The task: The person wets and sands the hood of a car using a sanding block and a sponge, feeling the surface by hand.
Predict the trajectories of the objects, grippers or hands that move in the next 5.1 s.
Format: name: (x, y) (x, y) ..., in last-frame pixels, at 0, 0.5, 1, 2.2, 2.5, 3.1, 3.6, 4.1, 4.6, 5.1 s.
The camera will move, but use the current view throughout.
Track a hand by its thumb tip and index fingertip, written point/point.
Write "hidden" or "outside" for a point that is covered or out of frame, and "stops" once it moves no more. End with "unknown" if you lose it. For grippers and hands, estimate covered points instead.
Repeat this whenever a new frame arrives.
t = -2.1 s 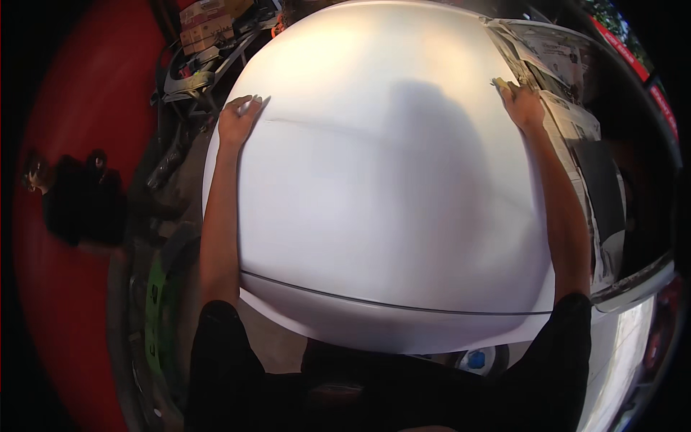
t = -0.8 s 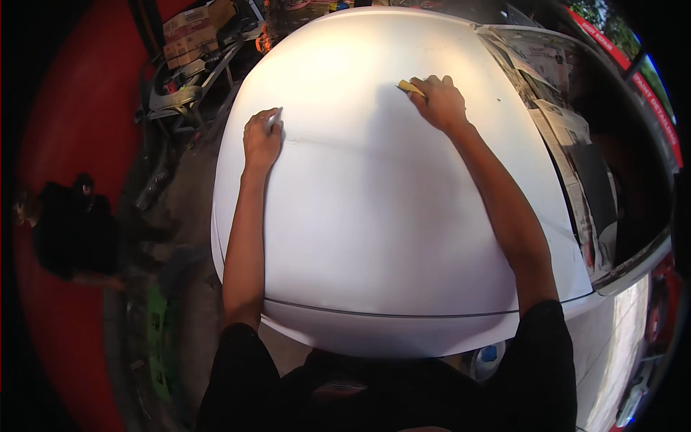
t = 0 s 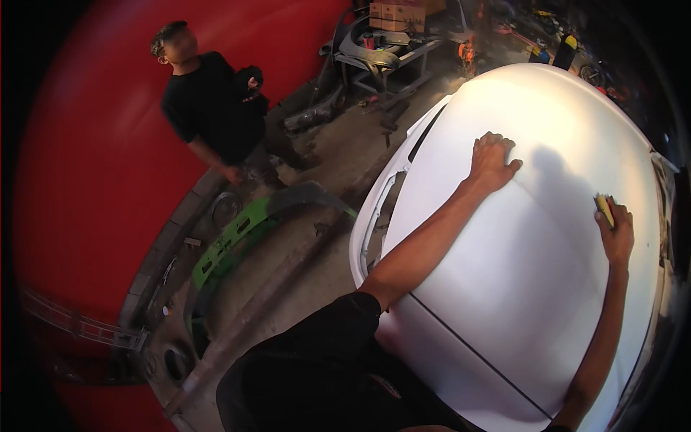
yellow and red sanding block with sandpaper: (606, 211) (605, 209) (605, 208) (606, 210) (606, 211) (597, 205) (610, 208) (608, 210) (606, 203) (599, 189)
left hand: (518, 165)/(511, 147) (517, 165)/(510, 147) (517, 164)/(510, 149) (518, 166)/(511, 149) (518, 166)/(511, 149) (505, 160)/(499, 145) (510, 158)/(500, 140) (519, 162)/(511, 147) (525, 161)/(513, 148) (563, 253)/(556, 207)
right hand: (604, 213)/(610, 198) (604, 211)/(608, 197) (605, 211)/(608, 198) (605, 212)/(609, 199) (606, 213)/(609, 198) (597, 212)/(603, 200) (605, 212)/(612, 199) (606, 208)/(611, 196) (606, 204)/(612, 191) (595, 191)/(602, 181)

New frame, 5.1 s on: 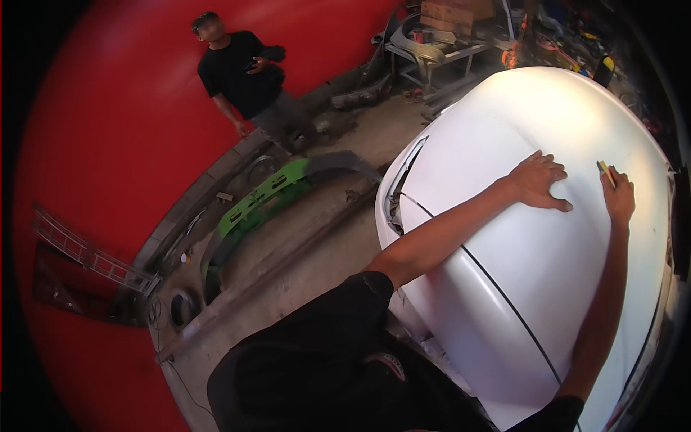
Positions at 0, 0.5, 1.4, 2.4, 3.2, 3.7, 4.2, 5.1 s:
yellow and red sanding block with sandpaper: (608, 174) (602, 167) (610, 171) (586, 429) outside outside (462, 425) (451, 429)
left hand: (566, 213)/(562, 175) (567, 197)/(555, 186) (576, 222)/(567, 200) (555, 211)/(567, 196) (563, 196)/(566, 173) (559, 233)/(565, 206) (553, 227)/(553, 202) (555, 225)/(556, 198)
right hand: (604, 173)/(612, 167) (599, 168)/(608, 162) (608, 174)/(616, 160) (578, 423)/(597, 431) outside outside (469, 425)/(466, 421) outside/(459, 423)

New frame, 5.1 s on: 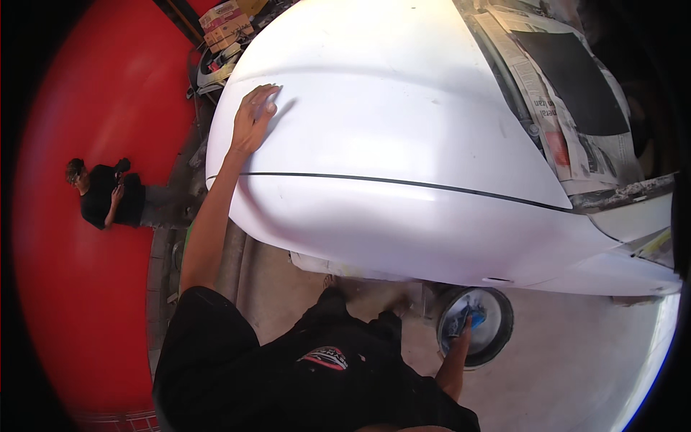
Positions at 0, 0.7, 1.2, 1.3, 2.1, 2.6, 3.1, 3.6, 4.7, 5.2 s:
yellow and red sanding block with sandpaper: (460, 322) (602, 225) (335, 38) (340, 44) (325, 56) (330, 38) (361, 6) (335, 52) (314, 63) outside
blue sponge: (476, 319) (618, 157) (292, 37) (287, 37) (302, 21) (293, 26) (276, 37) (266, 44) (237, 59) (234, 61)
left hand: (277, 102)/(276, 87) (327, 61)/(341, 39) (317, 40)/(308, 33) (320, 48)/(306, 41) (312, 23)/(309, 19) (318, 31)/(313, 27) (297, 42)/(284, 30) (289, 51)/(281, 38) (262, 68)/(254, 51) (258, 70)/(250, 52)
right hand: (472, 316)/(463, 311) (607, 188)/(601, 192) (322, 53)/(326, 23) (329, 54)/(343, 26) (325, 62)/(325, 54) (338, 40)/(333, 33) (362, 5)/(361, 0) (336, 58)/(335, 47) (317, 68)/(309, 57) outside

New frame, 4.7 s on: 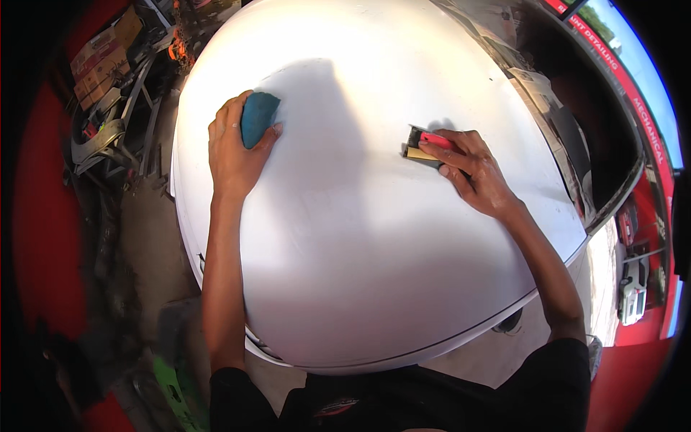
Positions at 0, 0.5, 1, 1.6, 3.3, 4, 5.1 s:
yellow and red sanding block with sandpaper: (429, 147) (367, 23) (436, 147) (377, 45) (320, 17) (310, 73) (265, 33)
blue sponge: (257, 117) (255, 125) (248, 121) (246, 118) (254, 124) (247, 122) (241, 122)
left hand: (273, 130)/(247, 95) (271, 135)/(250, 98) (266, 128)/(241, 94) (262, 130)/(232, 98) (272, 135)/(246, 101) (258, 131)/(233, 102) (255, 128)/(228, 100)
right hand: (432, 154)/(416, 133) (371, 24)/(366, 17) (446, 156)/(430, 137) (384, 52)/(378, 42) (330, 20)/(330, 18) (320, 79)/(306, 69) (274, 32)/(269, 29)

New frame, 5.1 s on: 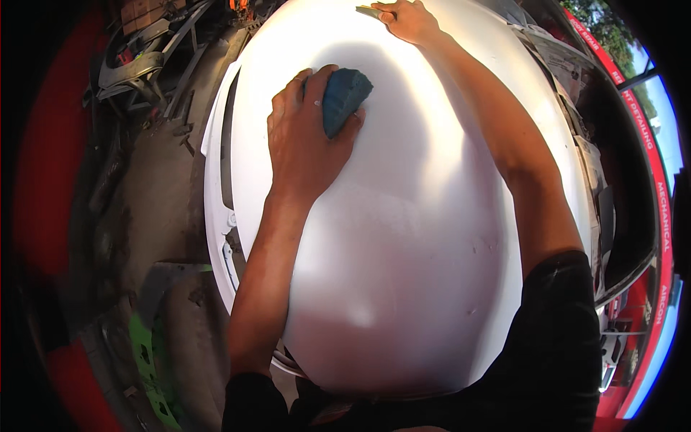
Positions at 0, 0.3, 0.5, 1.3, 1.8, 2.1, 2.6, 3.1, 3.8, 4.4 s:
yellow and red sanding block with sandpaper: (371, 12) (358, 53) (372, 167) (358, 77) (351, 27) (338, 29) (333, 82) (302, 68) (327, 17) (392, 118)
blue sponge: (343, 98) (317, 87) (313, 94) (333, 57) (316, 142) (280, 128) (266, 145) (261, 136) (283, 140) (261, 144)
left hand: (357, 112)/(336, 68) (334, 100)/(312, 66) (322, 107)/(300, 76) (349, 69)/(329, 70) (339, 152)/(299, 132) (288, 140)/(259, 119) (275, 151)/(248, 126) (267, 149)/(244, 124) (284, 149)/(262, 123) (272, 148)/(245, 127)
right hand: (383, 15)/(376, 10) (373, 64)/(358, 50) (388, 185)/(362, 161) (353, 97)/(345, 88) (362, 33)/(348, 27) (347, 35)/(336, 27) (347, 94)/(324, 78) (317, 76)/(298, 64) (316, 20)/(308, 17) (410, 130)/(386, 110)

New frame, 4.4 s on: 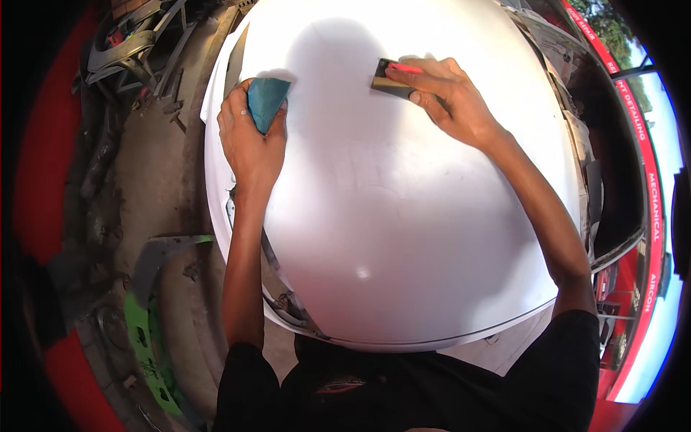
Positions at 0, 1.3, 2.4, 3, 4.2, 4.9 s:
yellow and red sanding block with sandpaper: (396, 79) outside (542, 110) (535, 159) (316, 22) (285, 103)
blue sponge: (267, 102) (272, 100) (494, 119) (555, 162) (494, 137) (495, 136)
left hand: (280, 104)/(252, 83) (282, 105)/(253, 83) (510, 92)/(491, 79) (550, 152)/(546, 147) (320, 31)/(325, 14) (293, 117)/(296, 85)
right hand: (413, 90)/(391, 71) (386, 3)/outside (561, 116)/(544, 91) (548, 139)/(535, 130) (485, 133)/(501, 126) (489, 135)/(504, 124)

